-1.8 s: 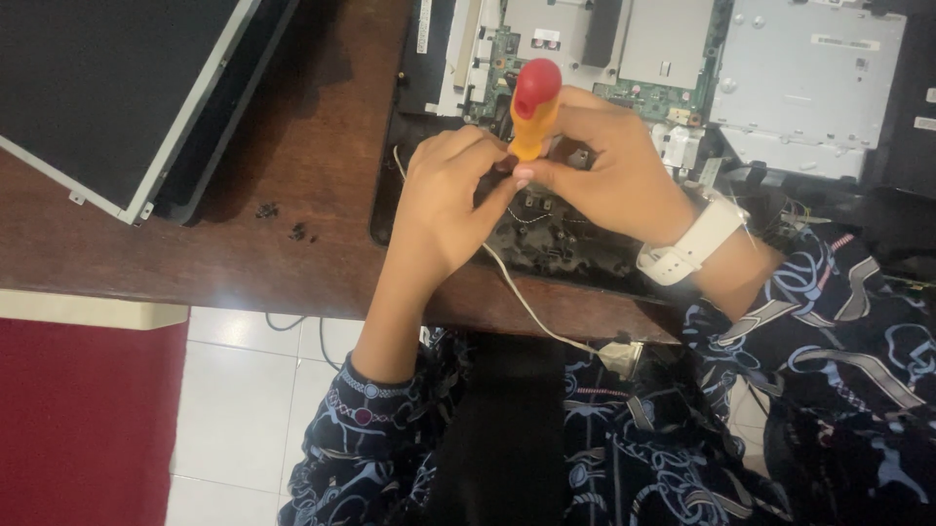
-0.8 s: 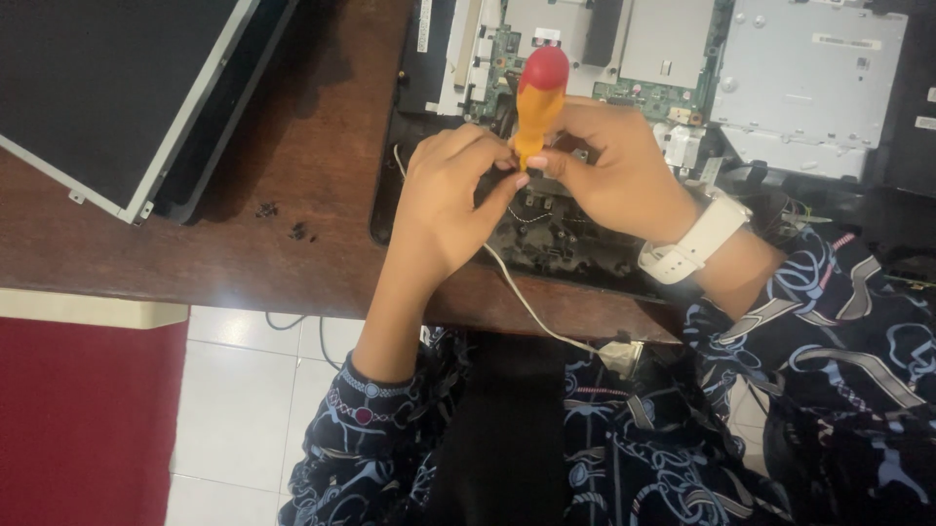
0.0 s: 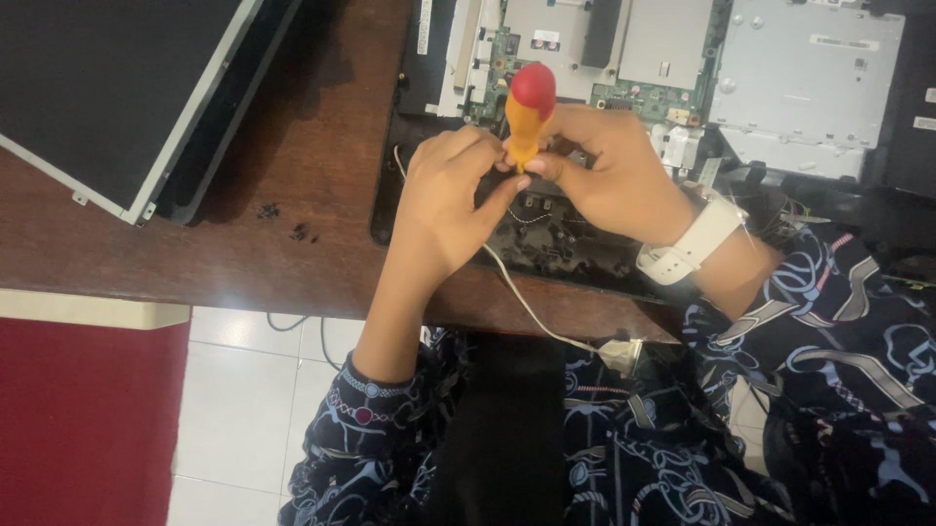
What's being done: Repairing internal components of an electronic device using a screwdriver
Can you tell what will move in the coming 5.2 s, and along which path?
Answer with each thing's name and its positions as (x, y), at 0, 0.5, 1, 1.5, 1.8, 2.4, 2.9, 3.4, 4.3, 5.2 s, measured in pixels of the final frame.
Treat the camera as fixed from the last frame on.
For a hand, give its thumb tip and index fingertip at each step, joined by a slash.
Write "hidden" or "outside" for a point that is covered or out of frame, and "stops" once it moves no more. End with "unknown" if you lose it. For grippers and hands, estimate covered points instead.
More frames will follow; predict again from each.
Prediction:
orange screwdriver with red cap: (528, 121) (524, 117) (535, 120) (538, 118) (525, 120) (524, 128) (537, 105) (533, 108) (547, 110) (530, 120)

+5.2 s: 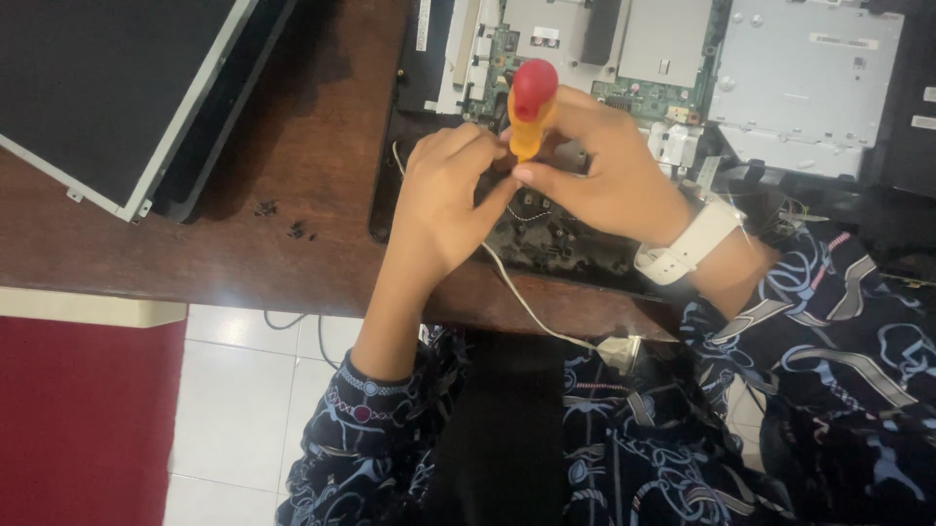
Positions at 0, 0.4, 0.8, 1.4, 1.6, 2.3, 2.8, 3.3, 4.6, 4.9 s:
orange screwdriver with red cap: (529, 118) (525, 110) (533, 101) (547, 103) (531, 98) (516, 125) (522, 129) (529, 125) (533, 112) (532, 100)
right hand: (509, 167)/(509, 152) (518, 156)/(507, 148) (532, 152)/(518, 145) (516, 158)/(521, 137) (525, 147)/(526, 117) (516, 171)/(513, 119) (520, 167)/(516, 145) (511, 169)/(514, 161) (513, 160)/(523, 157) (524, 156)/(501, 154)

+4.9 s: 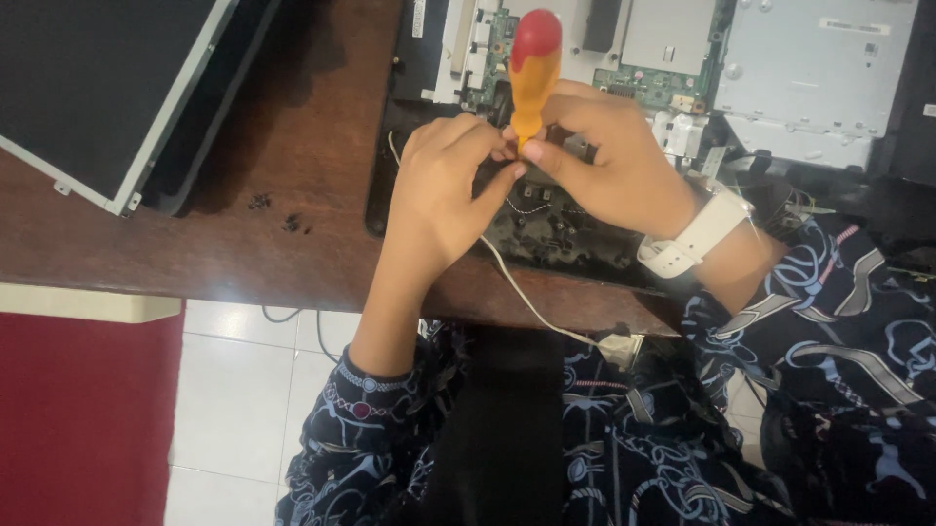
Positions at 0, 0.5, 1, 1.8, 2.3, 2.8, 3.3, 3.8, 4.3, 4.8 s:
orange screwdriver with red cap: (531, 88) (546, 91) (563, 73) (590, 45) (618, 29) (604, 160) (600, 144) (608, 140) (600, 139) (660, 135)
small black screw: hidden hidden hidden (525, 148) (357, 131) hidden hidden hidden hidden hidden
left hand: (519, 166)/(507, 159) (517, 166)/(507, 158) (507, 161)/(514, 162) (519, 162)/(518, 154) (359, 140)/(348, 138) (337, 158)/(332, 166) (323, 189)/(335, 167) (315, 196)/(336, 168) (324, 192)/(336, 174) (402, 191)/(400, 171)
right hand: (522, 146)/(499, 144) (523, 142)/(516, 138) (525, 129)/(528, 123) (555, 85)/(556, 81) (560, 97)/(565, 93) (552, 173)/(556, 170) (549, 159)/(552, 168) (556, 160)/(561, 156) (553, 162)/(555, 161) (575, 147)/(579, 144)

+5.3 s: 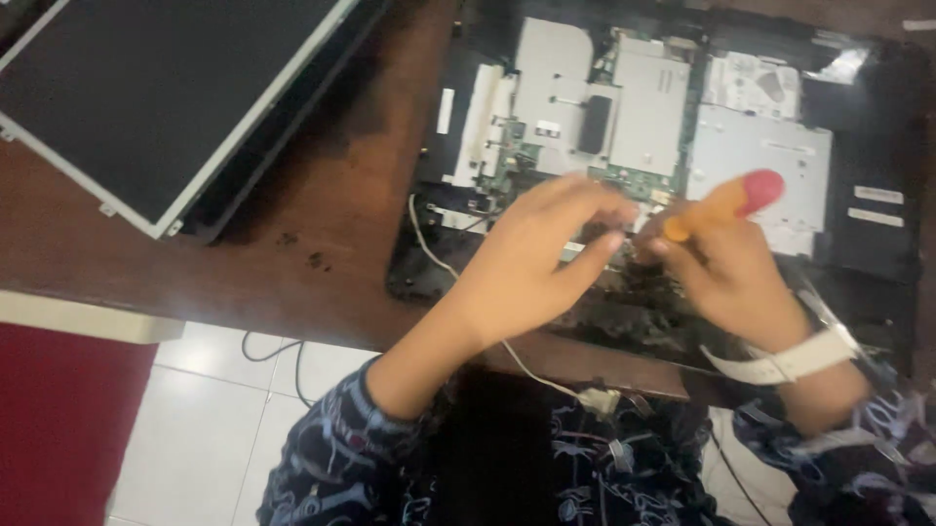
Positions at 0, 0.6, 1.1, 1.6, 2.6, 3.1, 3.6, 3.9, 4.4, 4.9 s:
orange screwdriver with red cap: (717, 210) (695, 219) (694, 218) (695, 244) (724, 215) (716, 223) (677, 210) (704, 190) (687, 228) (706, 198)
left hand: (618, 237)/(629, 221) (697, 197)/(727, 192) (693, 206)/(723, 188) (702, 222)/(743, 224) (717, 213)/(756, 164) (736, 247)/(709, 213) (731, 223)/(667, 202) (701, 209)/(724, 163) (734, 267)/(700, 222) (699, 214)/(716, 195)
right hand: (655, 243)/(649, 251) (666, 253)/(654, 257) (662, 253)/(652, 250) (650, 245)/(646, 220) (671, 228)/(670, 257) (684, 248)/(694, 268) (665, 241)/(663, 258) (675, 239)/(658, 250) (663, 241)/(691, 268) (672, 232)/(672, 252)

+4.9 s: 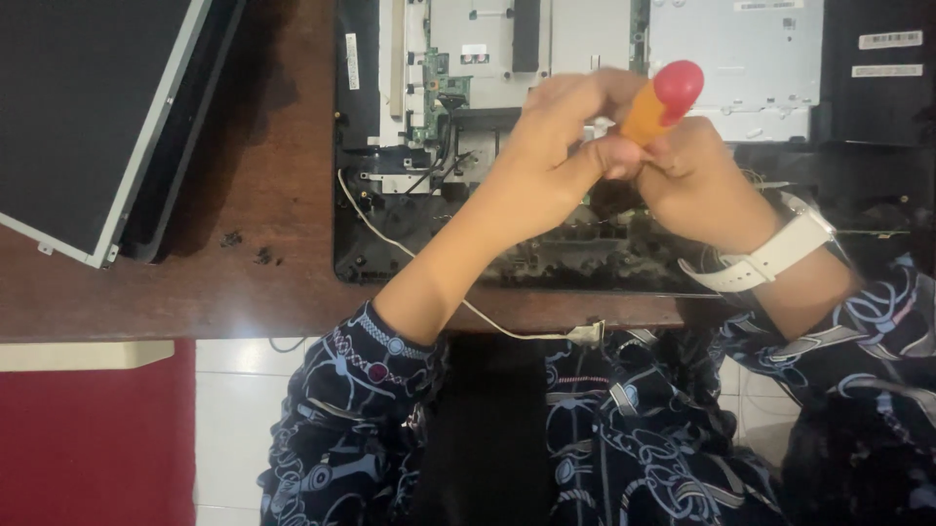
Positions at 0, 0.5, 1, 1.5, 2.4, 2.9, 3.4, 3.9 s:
orange screwdriver with red cap: (651, 113) (628, 124) (636, 118) (641, 134) (606, 161) (633, 121) (620, 132) (624, 123)
left hand: (634, 138)/(653, 110) (674, 159)/(613, 123) (656, 160)/(646, 131) (673, 162)/(643, 147) (648, 166)/(584, 156) (645, 155)/(615, 96) (608, 169)/(590, 152) (600, 176)/(575, 177)
right hand: (628, 157)/(630, 180) (635, 174)/(639, 195) (639, 170)/(621, 163) (636, 84)/(685, 101) (727, 126)/(614, 175) (648, 105)/(574, 90) (592, 177)/(615, 97) (630, 172)/(604, 134)

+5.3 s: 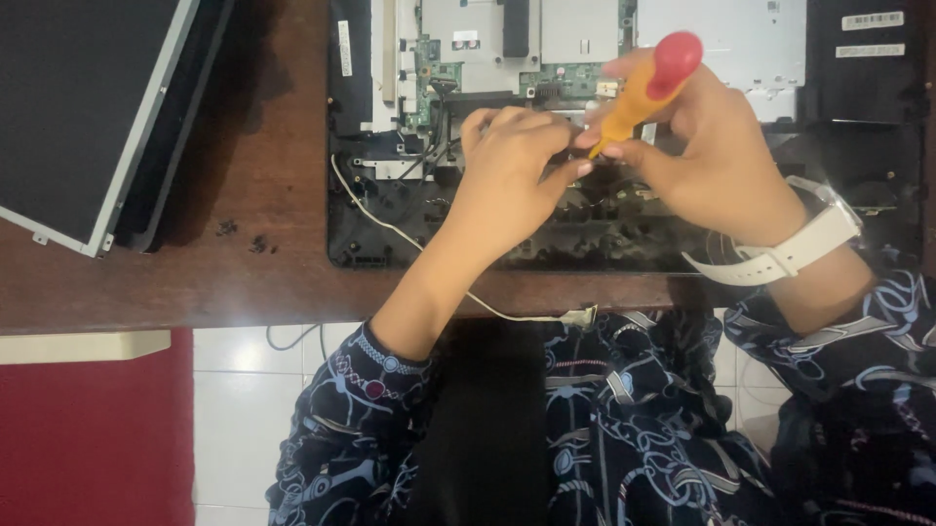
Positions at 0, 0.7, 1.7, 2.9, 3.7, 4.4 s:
orange screwdriver with red cap: (638, 101) (625, 114) (651, 86) (686, 80) (808, 127) (764, 177)
small black screw: hidden hidden hidden hidden (620, 156) (449, 199)
left hand: (587, 165)/(573, 165) (593, 172)/(573, 160) (590, 173)/(575, 172) (561, 154)/(582, 166) (599, 181)/(600, 145) (442, 202)/(446, 199)
right hand: (603, 148)/(609, 75) (596, 149)/(600, 131) (598, 144)/(602, 116) (615, 125)/(616, 122) (735, 135)/(765, 101) (742, 182)/(771, 155)

